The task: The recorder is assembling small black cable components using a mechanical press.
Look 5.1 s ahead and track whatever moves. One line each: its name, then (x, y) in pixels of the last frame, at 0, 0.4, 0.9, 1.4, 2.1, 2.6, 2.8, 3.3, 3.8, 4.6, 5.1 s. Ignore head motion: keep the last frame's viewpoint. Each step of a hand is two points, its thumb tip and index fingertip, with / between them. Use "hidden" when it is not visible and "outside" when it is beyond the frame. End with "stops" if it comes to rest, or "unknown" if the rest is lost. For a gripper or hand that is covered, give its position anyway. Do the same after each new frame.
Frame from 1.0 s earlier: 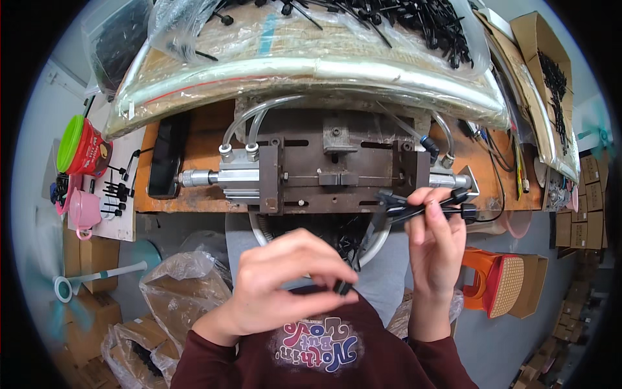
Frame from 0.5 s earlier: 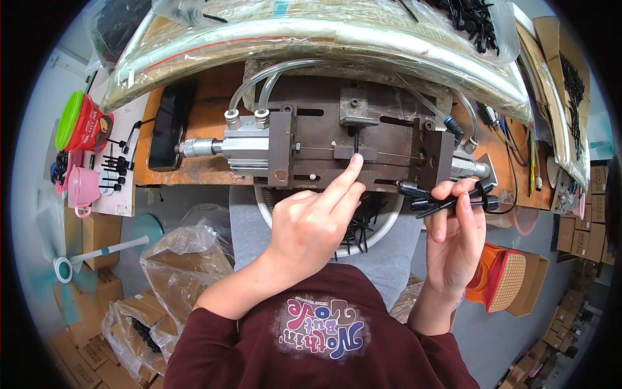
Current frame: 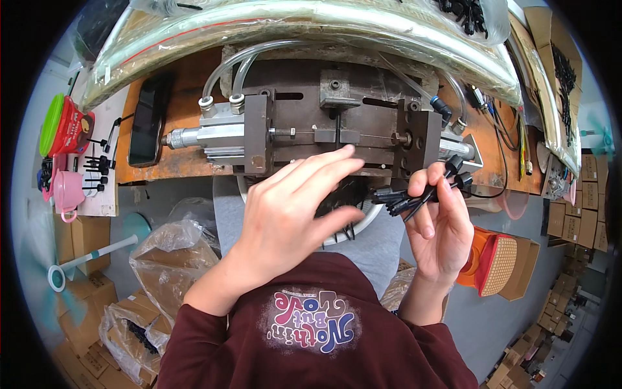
bunch of black plastic stems: (420, 194) (418, 194) (440, 183) (434, 186) (415, 191) (437, 183) (452, 177) (458, 202) (413, 156) (390, 182) hidden
black plastic stem with cap: hidden (355, 233) (335, 139) (340, 128) hidden hidden hidden hidden hidden hidden hidden
black plastic stem with cap: hidden hidden hidden hidden (386, 233) (368, 223) (339, 150) (340, 128) hidden hidden hidden
black plastic stem with cap: hidden hidden hidden hidden hidden hidden hidden hidden (343, 167) (335, 151) hidden
black plastic stem with cap: hidden hidden hidden hidden hidden hidden hidden hidden hidden (371, 218) (340, 138)
left hand: (350, 205)/(355, 166) (350, 258)/(356, 223) (335, 206)/(335, 185) (333, 193)/(336, 176) (356, 272)/(367, 235) (351, 270)/(361, 243) (334, 212)/(340, 189) (330, 195)/(336, 175) (340, 221)/(345, 195) (361, 248)/(362, 210) (328, 199)/(335, 180)
right hand: (447, 181)/(437, 175) (436, 183)/(422, 175) (452, 184)/(450, 169) (450, 184)/(446, 172) (426, 191)/(419, 176) (452, 181)/(456, 164) (460, 185)/(470, 167) (439, 203)/(462, 210) (403, 185)/(408, 173) (368, 220)/(372, 199) (397, 230)/(427, 184)

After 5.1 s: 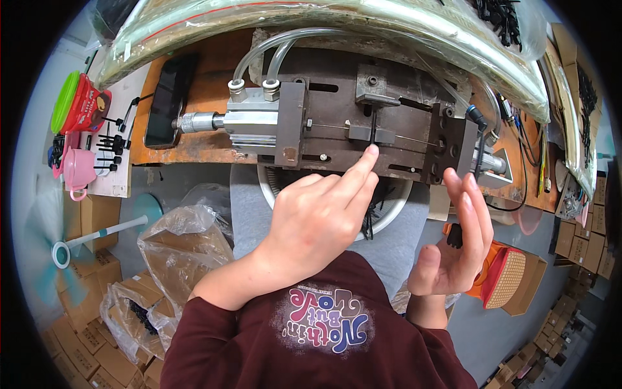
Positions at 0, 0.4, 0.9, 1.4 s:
black plastic stem with cap: (474, 180) (448, 200) (375, 132) (374, 120)
left hand: (355, 197)/(365, 179) (359, 190)/(366, 173) (352, 269)/(358, 238) (193, 70)/(187, 51)
right hand: (426, 238)/(461, 194) (417, 214)/(456, 185) (369, 193)/(372, 181) (370, 180)/(379, 152)

